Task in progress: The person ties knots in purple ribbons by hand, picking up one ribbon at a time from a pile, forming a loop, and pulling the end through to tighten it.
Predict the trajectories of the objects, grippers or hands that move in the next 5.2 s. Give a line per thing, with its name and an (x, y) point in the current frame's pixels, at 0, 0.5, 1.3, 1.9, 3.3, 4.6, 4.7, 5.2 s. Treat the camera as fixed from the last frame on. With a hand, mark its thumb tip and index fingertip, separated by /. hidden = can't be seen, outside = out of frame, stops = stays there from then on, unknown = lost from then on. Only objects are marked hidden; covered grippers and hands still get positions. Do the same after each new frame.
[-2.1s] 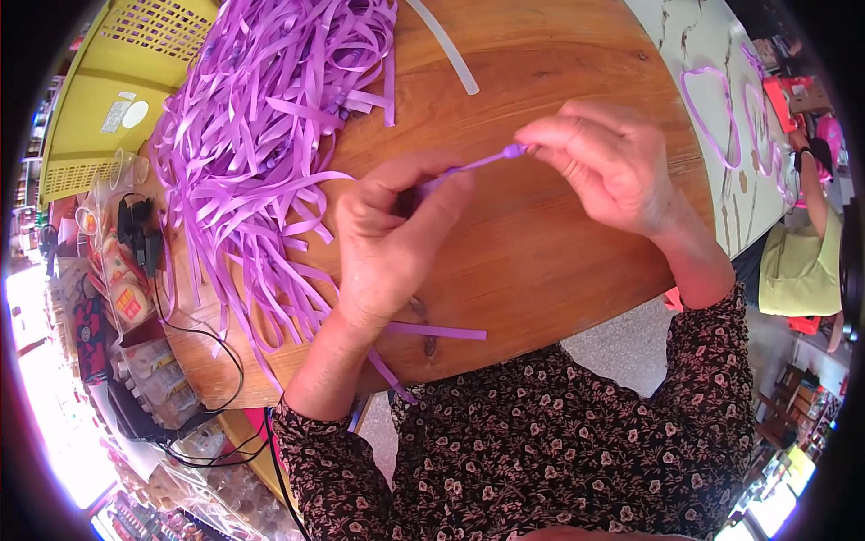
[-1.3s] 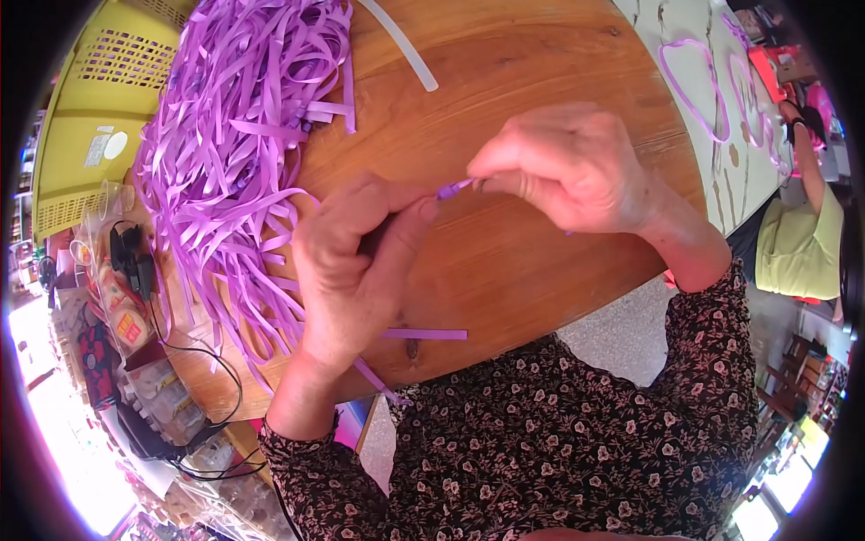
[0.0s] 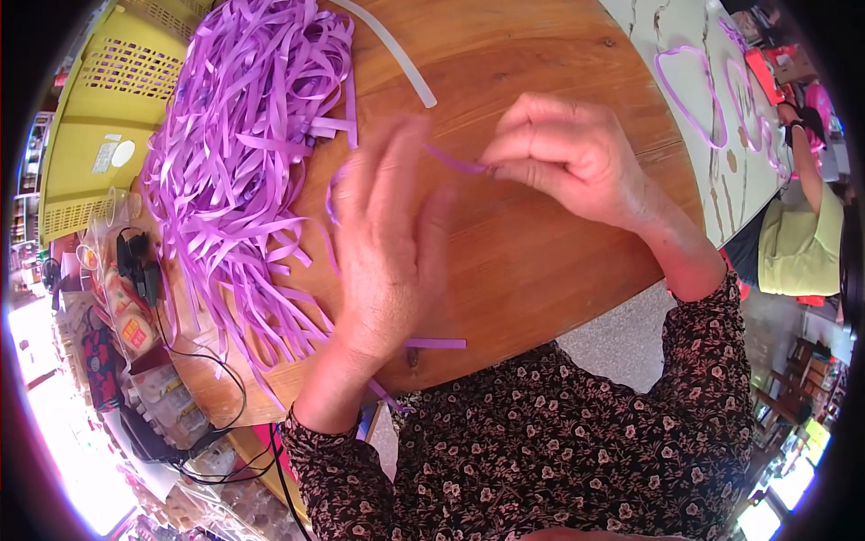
purple ribbon with clasp: (453, 162) (454, 172) (470, 192) (448, 187) (460, 207) (448, 185) (451, 186) (462, 188)
left hand: (430, 184)/(420, 124) (433, 184)/(440, 186) (445, 189)/(445, 177) (465, 192)/(463, 175) (458, 204)/(460, 202) (445, 209)/(442, 186) (452, 211)/(449, 188) (458, 206)/(458, 189)
right hand: (503, 163)/(490, 151) (539, 115)/(512, 87) (498, 222)/(471, 204) (483, 180)/(457, 154) (489, 200)/(470, 180) (485, 187)/(470, 176) (483, 182)/(472, 175) (495, 168)/(495, 167)

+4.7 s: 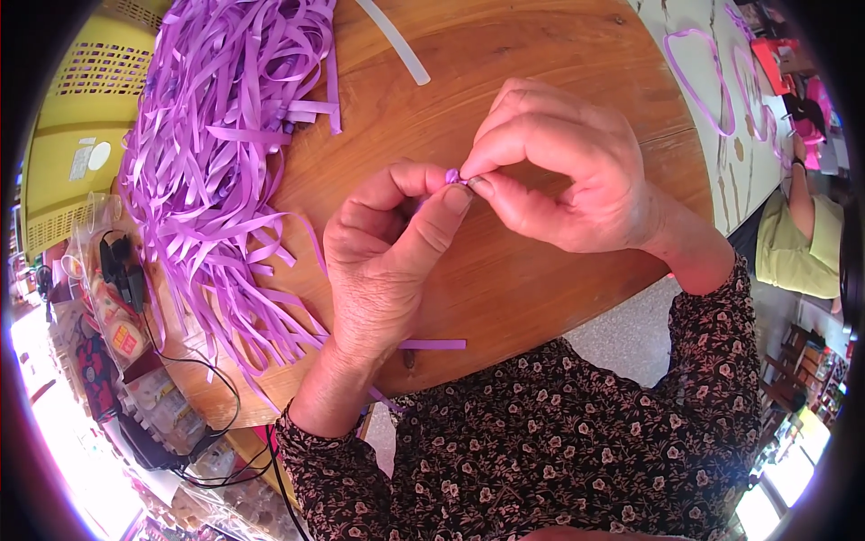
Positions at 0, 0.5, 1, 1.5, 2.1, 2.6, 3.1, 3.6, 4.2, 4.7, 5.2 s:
purple ribbon with clasp: (453, 177) (464, 178) (460, 179) (462, 193) (450, 191) (468, 194) (436, 136) (362, 222) (390, 207) (400, 111) (378, 95)
left hand: (454, 206)/(450, 179) (460, 198)/(459, 178) (447, 200)/(451, 183) (452, 204)/(455, 190) (422, 197)/(430, 193) (449, 209)/(453, 202) (365, 212)/(355, 193) (321, 241)/(328, 230) (416, 214)/(392, 183) (202, 286)/(194, 276) (127, 319)/(127, 305)
right hand: (490, 173)/(478, 165) (503, 156)/(505, 156) (496, 166)/(477, 121) (495, 193)/(494, 177) (501, 187)/(489, 143) (501, 205)/(492, 171) outside (406, 236)/(346, 176) (454, 196)/(421, 175) (689, 42)/(687, 29) (736, 60)/(727, 45)

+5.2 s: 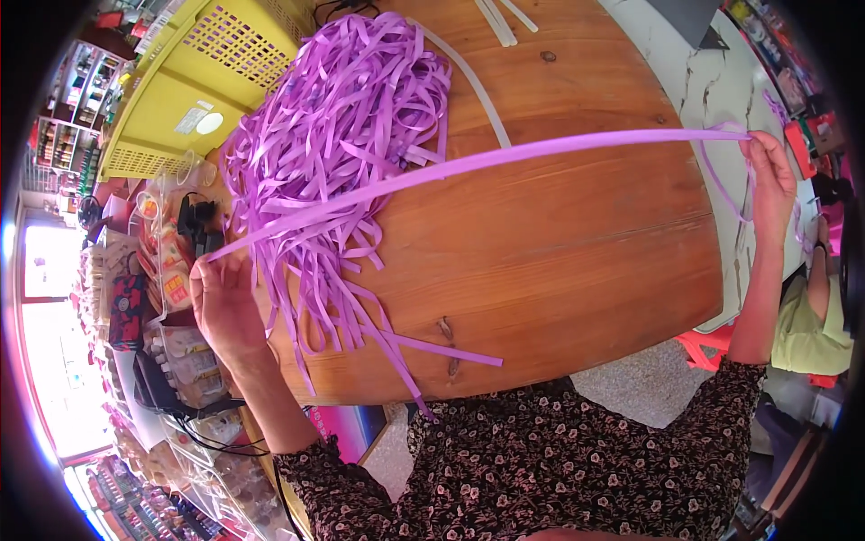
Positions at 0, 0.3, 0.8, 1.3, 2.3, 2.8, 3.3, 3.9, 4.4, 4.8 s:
purple ribbon with clasp: (487, 158) (502, 161) (496, 252) (471, 273) (460, 278) (464, 279) (465, 275) (466, 282) (490, 277) (695, 162)
left hand: (207, 265)/(211, 254) (190, 239)/(204, 238) (384, 229)/(388, 192) (430, 240)/(439, 211) (452, 250)/(451, 233) (453, 252)/(458, 236) (459, 257)/(459, 248) (460, 269)/(461, 257) (444, 238)/(454, 220) (468, 251)/(474, 232)
right hand: (755, 146)/(749, 133) (772, 129)/(763, 104) (628, 148)/(606, 105) (489, 217)/(469, 194) (480, 240)/(458, 227) (483, 237)/(468, 225) (489, 252)/(475, 238) (479, 264)/(475, 253) (516, 226)/(499, 196) (754, 123)/(758, 107)

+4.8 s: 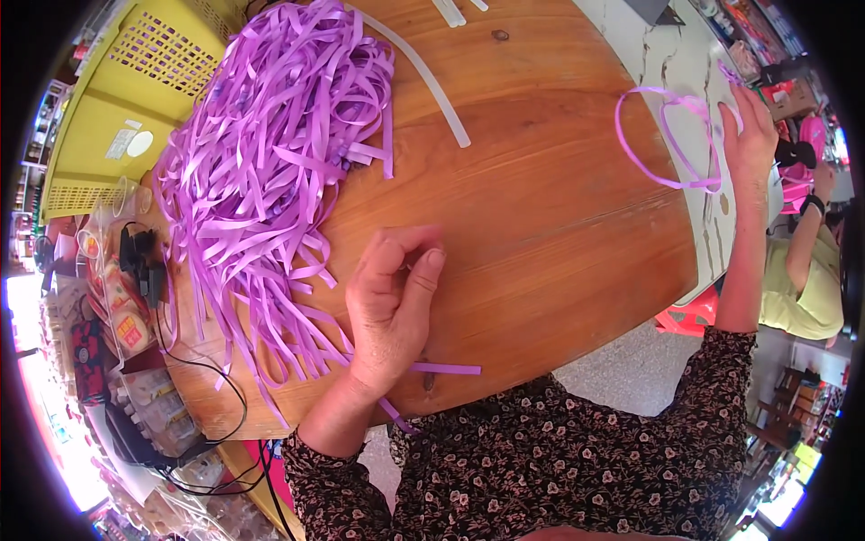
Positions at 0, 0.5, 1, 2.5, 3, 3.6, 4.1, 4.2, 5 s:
purple ribbon with clasp: (665, 139) (695, 144) stops
purple ribbon with clasp: hidden (365, 150) (354, 162) (421, 230) (467, 235) (462, 232) (457, 254) (454, 266) (427, 232)
left hand: (429, 257)/(434, 234) (441, 256)/(442, 247) (451, 262)/(451, 257) (338, 216)/(297, 179) (443, 237)/(445, 225) (452, 245)/(458, 248) (441, 260)/(440, 258) (440, 260)/(439, 264) (427, 255)/(429, 241)
right hand: (725, 99)/(730, 83) (402, 155)/(393, 147) (384, 152)/(377, 141) (505, 215)/(491, 210) (498, 219)/(483, 203) (489, 222)/(468, 193) (493, 247)/(488, 239) (486, 268)/(478, 261) (455, 257)/(443, 242)

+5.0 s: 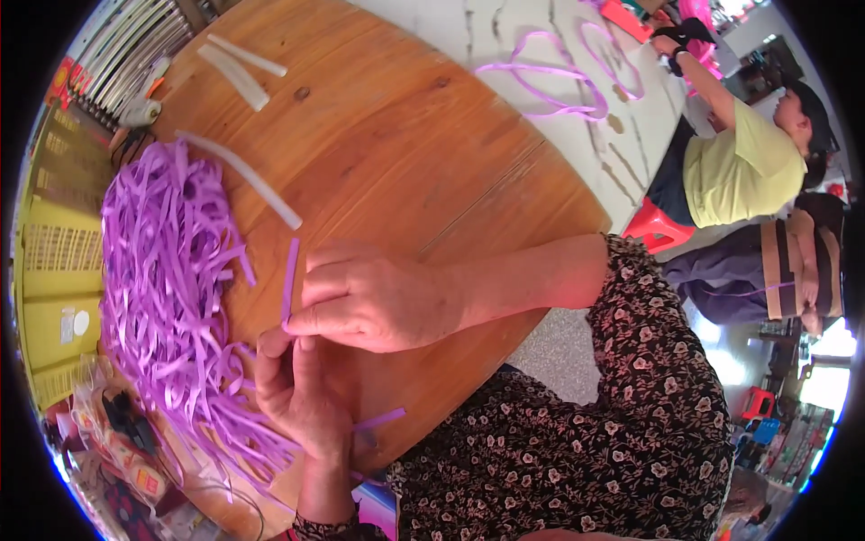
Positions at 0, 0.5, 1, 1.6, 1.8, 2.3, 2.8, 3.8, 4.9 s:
purple ribbon with clasp: (289, 325) (307, 323) (325, 331) (314, 329) (317, 330) (302, 334) (319, 343) (314, 334) (315, 341)
left hand: (303, 340)/(298, 329) (306, 332)/(305, 319) (326, 333)/(326, 325) (322, 333)/(315, 330) (327, 339)/(318, 335) (315, 347)/(303, 338) (333, 353)/(322, 345) (325, 349)/(313, 335) (329, 354)/(313, 343)
right hand: (319, 335)/(297, 332) (328, 326)/(307, 319) (347, 322)/(315, 317) (330, 322)/(329, 315) (324, 321)/(328, 319) (327, 328)/(311, 320) (338, 337)/(330, 334) (335, 324)/(307, 303) (337, 329)/(321, 331)

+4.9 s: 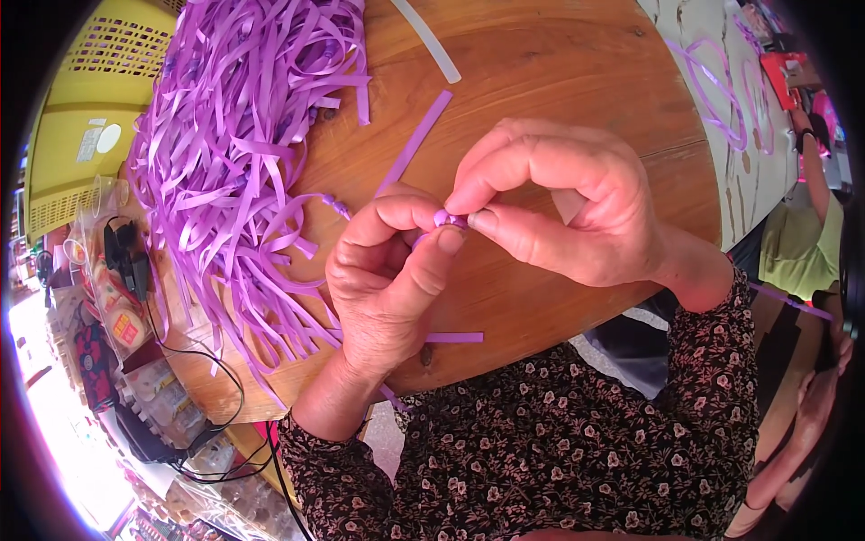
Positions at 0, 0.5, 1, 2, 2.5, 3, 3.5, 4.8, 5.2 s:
purple ribbon with clasp: (449, 219) (457, 227) (469, 218) (452, 213) (461, 220) (68, 319) (340, 210) (464, 148) (488, 168)
left hand: (452, 243)/(441, 221) (464, 249)/(454, 232) (470, 246)/(460, 212) (443, 227)/(444, 214) (439, 235)/(437, 234) (70, 356)/(69, 347) (134, 240)/(109, 239) (459, 156)/(442, 117) (470, 170)/(477, 167)
right hand: (488, 214)/(474, 208) (492, 218)/(484, 214) (500, 205)/(498, 197) (503, 221)/(483, 192) (515, 212)/(500, 183) (375, 309)/(346, 279) (531, 182)/(529, 179) (532, 165)/(527, 134) (536, 175)/(527, 147)

